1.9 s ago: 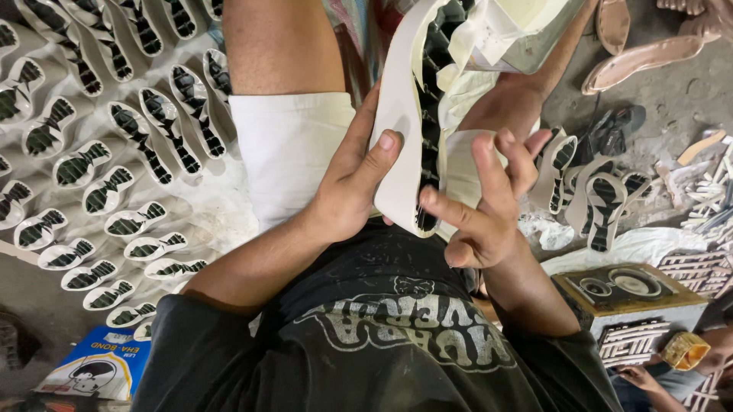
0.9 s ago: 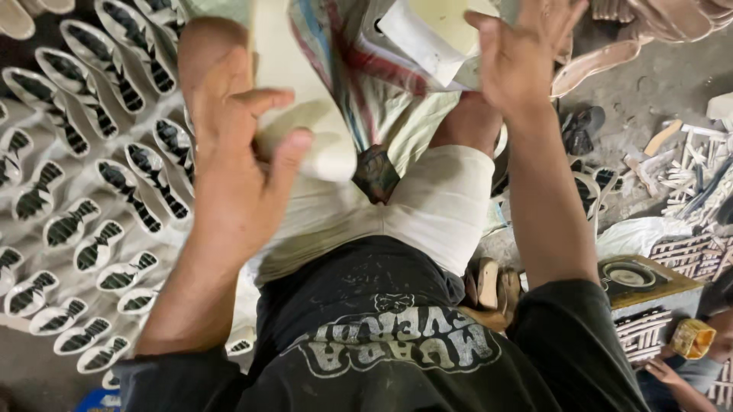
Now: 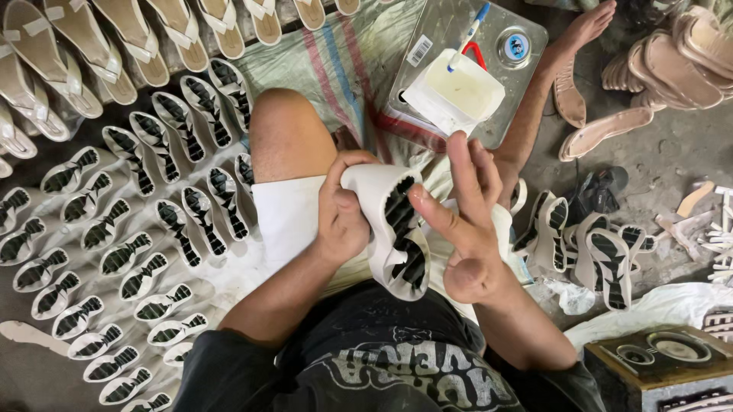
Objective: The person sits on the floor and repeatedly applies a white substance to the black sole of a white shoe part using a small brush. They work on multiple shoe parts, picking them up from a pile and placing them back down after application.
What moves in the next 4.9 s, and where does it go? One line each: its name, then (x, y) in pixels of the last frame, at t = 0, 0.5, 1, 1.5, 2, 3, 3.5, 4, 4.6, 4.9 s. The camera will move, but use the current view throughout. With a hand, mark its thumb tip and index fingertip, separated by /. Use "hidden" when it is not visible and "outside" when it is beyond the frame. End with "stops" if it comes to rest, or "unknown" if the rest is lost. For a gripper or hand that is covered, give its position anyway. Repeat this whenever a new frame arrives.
white wedge shoe sole with black ribbed underside: (392, 225) (393, 235) (393, 245) (397, 239) (386, 225) (380, 218) (402, 218) (413, 235) (414, 229) (412, 227)
left hand: (344, 204)/(374, 166) (350, 205)/(381, 169) (354, 186)/(392, 172) (357, 181)/(392, 169) (329, 165)/(369, 154) (366, 195)/(395, 211) (399, 234)/(372, 160) (405, 254)/(380, 171) (408, 253)/(375, 168) (401, 226)/(378, 166)
right hand: (485, 269)/(414, 191) (426, 270)/(398, 195) (431, 269)/(398, 193) (432, 257)/(400, 189) (407, 269)/(388, 182) (474, 109)/(476, 115) (477, 241)/(433, 205) (448, 271)/(411, 215) (447, 279)/(413, 223) (445, 281)/(415, 226)

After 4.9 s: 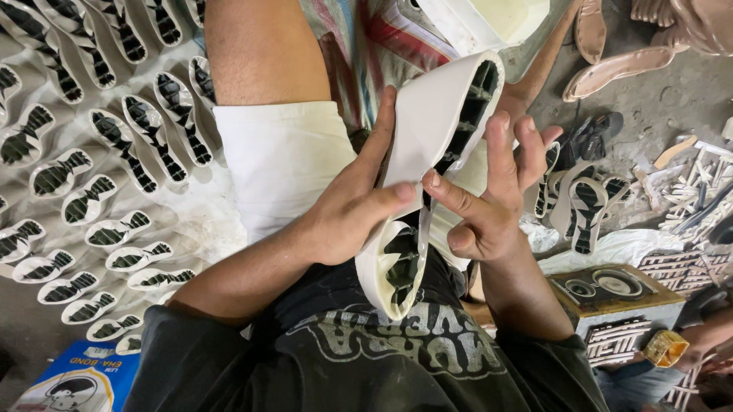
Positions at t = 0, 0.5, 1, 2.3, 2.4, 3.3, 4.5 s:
white wedge shoe sole with black ribbed underside: (424, 181) (422, 164) (419, 152) (368, 101) (370, 101) (415, 126) (396, 112)
left hand: (415, 183)/(382, 92) (380, 156)/(363, 87) (369, 163)/(353, 82) (333, 113)/(353, 72) (327, 120)/(342, 65) (369, 161)/(363, 86) (339, 138)/(374, 96)
right hand: (456, 248)/(422, 175) (445, 272)/(411, 199) (437, 278)/(405, 206) (524, 29)/(531, 27) (524, 60)/(518, 72) (438, 279)/(389, 205) (520, 163)/(452, 152)

